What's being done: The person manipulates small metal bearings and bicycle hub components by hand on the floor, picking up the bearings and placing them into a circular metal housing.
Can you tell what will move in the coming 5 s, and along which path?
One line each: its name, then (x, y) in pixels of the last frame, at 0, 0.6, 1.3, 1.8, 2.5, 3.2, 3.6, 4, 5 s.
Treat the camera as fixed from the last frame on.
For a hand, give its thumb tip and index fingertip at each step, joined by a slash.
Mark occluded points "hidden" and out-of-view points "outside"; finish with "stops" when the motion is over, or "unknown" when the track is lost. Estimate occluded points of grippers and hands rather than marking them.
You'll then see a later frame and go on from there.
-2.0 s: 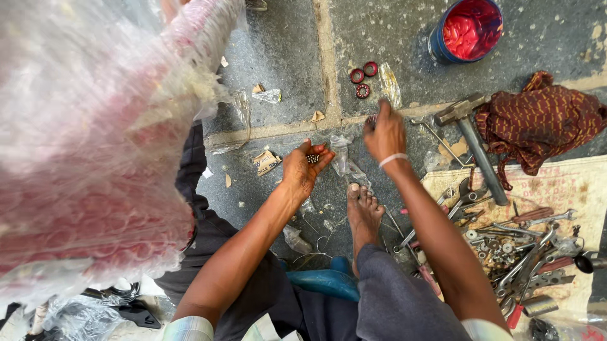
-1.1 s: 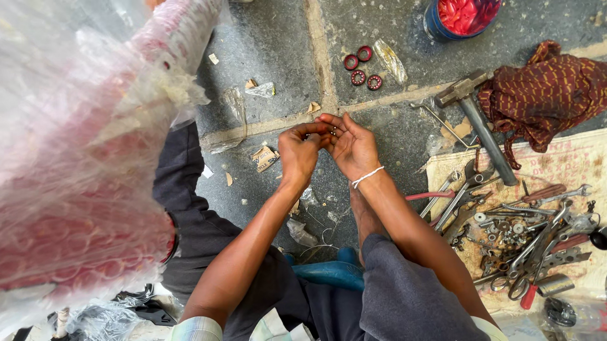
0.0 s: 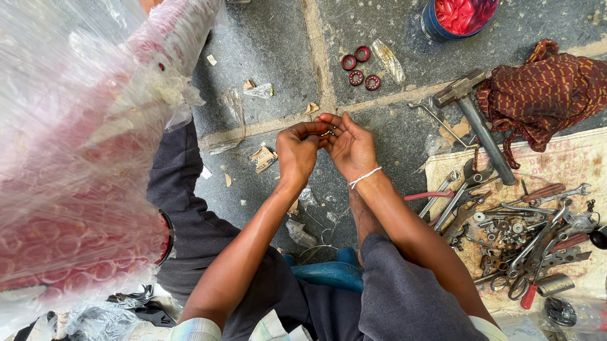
red bearing cup: (348, 63) (348, 63) (348, 63) (348, 63) (331, 103) (316, 139) (322, 137) (322, 138) (316, 132)
bunch of small steel ball bearings: (327, 134) (322, 134) (320, 137) (310, 139) (307, 137) (311, 151) (314, 152) (317, 151) (309, 145)
left hand: (315, 136)/(324, 127) (315, 132)/(321, 124) (316, 134)/(324, 126) (319, 139)/(327, 129) (297, 112)/(313, 121) (304, 120)/(317, 131) (310, 125)/(322, 134) (310, 123)/(322, 132) (305, 124)/(315, 129)
right hand: (347, 112)/(325, 117) (356, 108)/(332, 112) (353, 108)/(332, 114) (349, 114)/(333, 122) (360, 69)/(357, 50) (347, 124)/(343, 126) (342, 134)/(333, 129) (337, 142)/(326, 129) (333, 163)/(324, 129)

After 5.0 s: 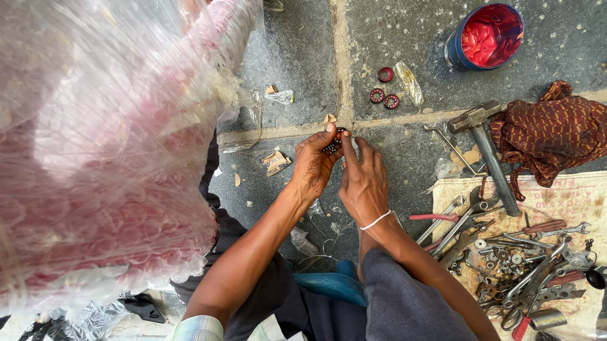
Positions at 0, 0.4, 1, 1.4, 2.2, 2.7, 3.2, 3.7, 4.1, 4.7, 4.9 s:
red bearing cup: (340, 135) (342, 137) (354, 142) (368, 134) (381, 100) (391, 71) stops
bunch of small steel ball bearings: (331, 148) (330, 150) (336, 152) (325, 162) (340, 143) (348, 144) (362, 138) stops
left hand: (330, 126)/(339, 132) (330, 126)/(339, 134) (342, 132)/(348, 140) (318, 134)/(332, 146) (327, 115)/(347, 128) (348, 139)/(355, 131) stops
right hand: (352, 168)/(348, 134) (361, 170)/(344, 140) (350, 158)/(362, 127) (364, 140)/(377, 118) (385, 62)/(396, 54) (379, 120)/(356, 121) (381, 120)/(357, 122) (394, 118)/(371, 119) stops

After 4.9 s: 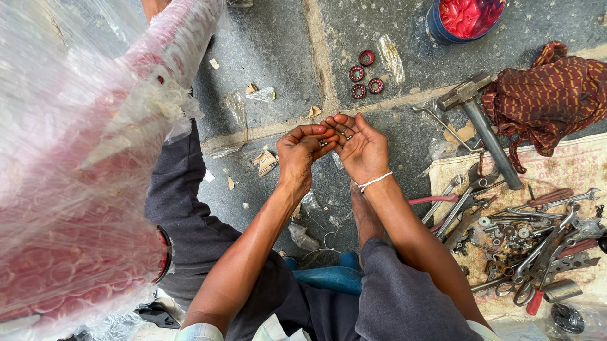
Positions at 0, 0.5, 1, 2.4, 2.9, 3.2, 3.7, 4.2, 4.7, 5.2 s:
red bearing cup: (367, 58) (367, 58) (367, 58) (367, 58) (367, 58) (367, 58) (367, 58) (367, 58) (368, 50) (365, 130)
bunch of small steel ball bearings: (335, 138) (345, 134) (347, 134) hidden hidden hidden (335, 140) (380, 155) (463, 155) (382, 129)
left hand: (318, 141)/(324, 129) (321, 140)/(328, 127) (312, 129)/(329, 128) (148, 190)/(141, 185) (147, 195)/(140, 191) (152, 195)/(148, 192) (201, 222)/(188, 220) (379, 78)/(374, 71) (370, 51)/(368, 54) (356, 120)/(367, 131)

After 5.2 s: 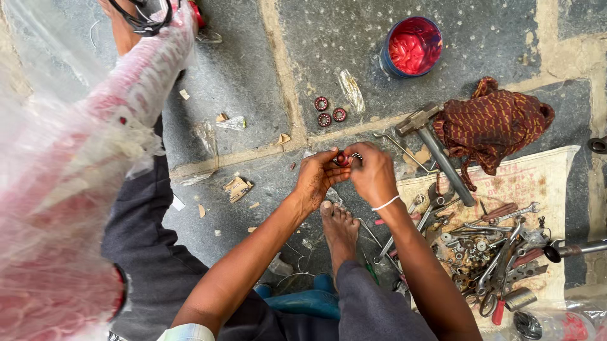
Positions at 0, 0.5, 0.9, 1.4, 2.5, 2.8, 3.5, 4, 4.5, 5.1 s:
red bearing cup: (322, 103) (322, 103) (322, 103) (322, 103) (322, 103) (322, 103) (322, 103) (322, 91) hidden hidden
red bearing cup: (341, 159) (334, 156) (335, 151) (335, 151) (328, 152) (328, 156) hidden hidden hidden hidden
bunch of small steel ball bearings: (356, 156) (337, 156) (337, 151) (337, 151) hidden hidden hidden hidden hidden hidden
left hand: (333, 149)/(343, 157) (329, 148)/(338, 156) (325, 145)/(335, 151) (325, 145)/(334, 148) (317, 145)/(324, 154) (319, 147)/(325, 155) (280, 204)/(284, 208) (291, 204)/(291, 202) (290, 201)/(291, 200) (285, 196)/(285, 194)
right hand: (358, 159)/(350, 151) (353, 166)/(345, 151) (354, 187)/(336, 156) (352, 183)/(334, 151) (342, 181)/(330, 153) (328, 171)/(338, 143) (343, 116)/(338, 103) (323, 102)/(321, 93) (331, 122)/(320, 105) (371, 148)/(369, 136)

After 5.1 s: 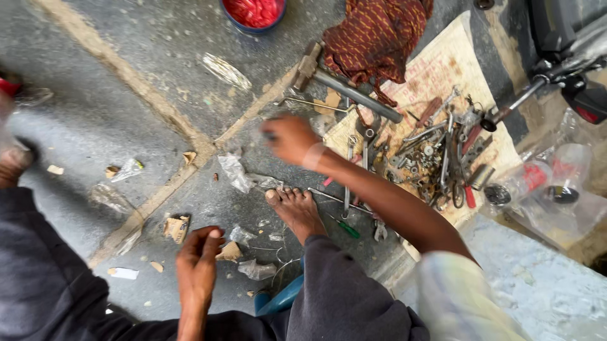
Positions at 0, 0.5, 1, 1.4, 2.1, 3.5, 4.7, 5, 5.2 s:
red bearing cup: hidden hidden (434, 63) (448, 56) stops
red bearing cup: hidden hidden hidden (450, 76) (451, 65) (476, 90) stops
maroon patterned rag: (377, 38) (377, 38) (377, 38) (377, 38) (377, 38) (194, 207) (417, 48) stops
left hand: (215, 233)/(218, 229) (214, 227)/(214, 225) (217, 222)/(216, 220) (217, 224)/(215, 220) (218, 222)/(215, 218) (171, 219)/(200, 188) (177, 315)/(147, 307) outside outside
right hand: (273, 139)/(265, 130) (447, 58)/(456, 49) (429, 69)/(433, 54) (432, 82)/(445, 74) (445, 67)/(463, 56) (198, 251)/(192, 227) (406, 71)/(417, 66) (383, 182)/(387, 181) (372, 168)/(373, 165)

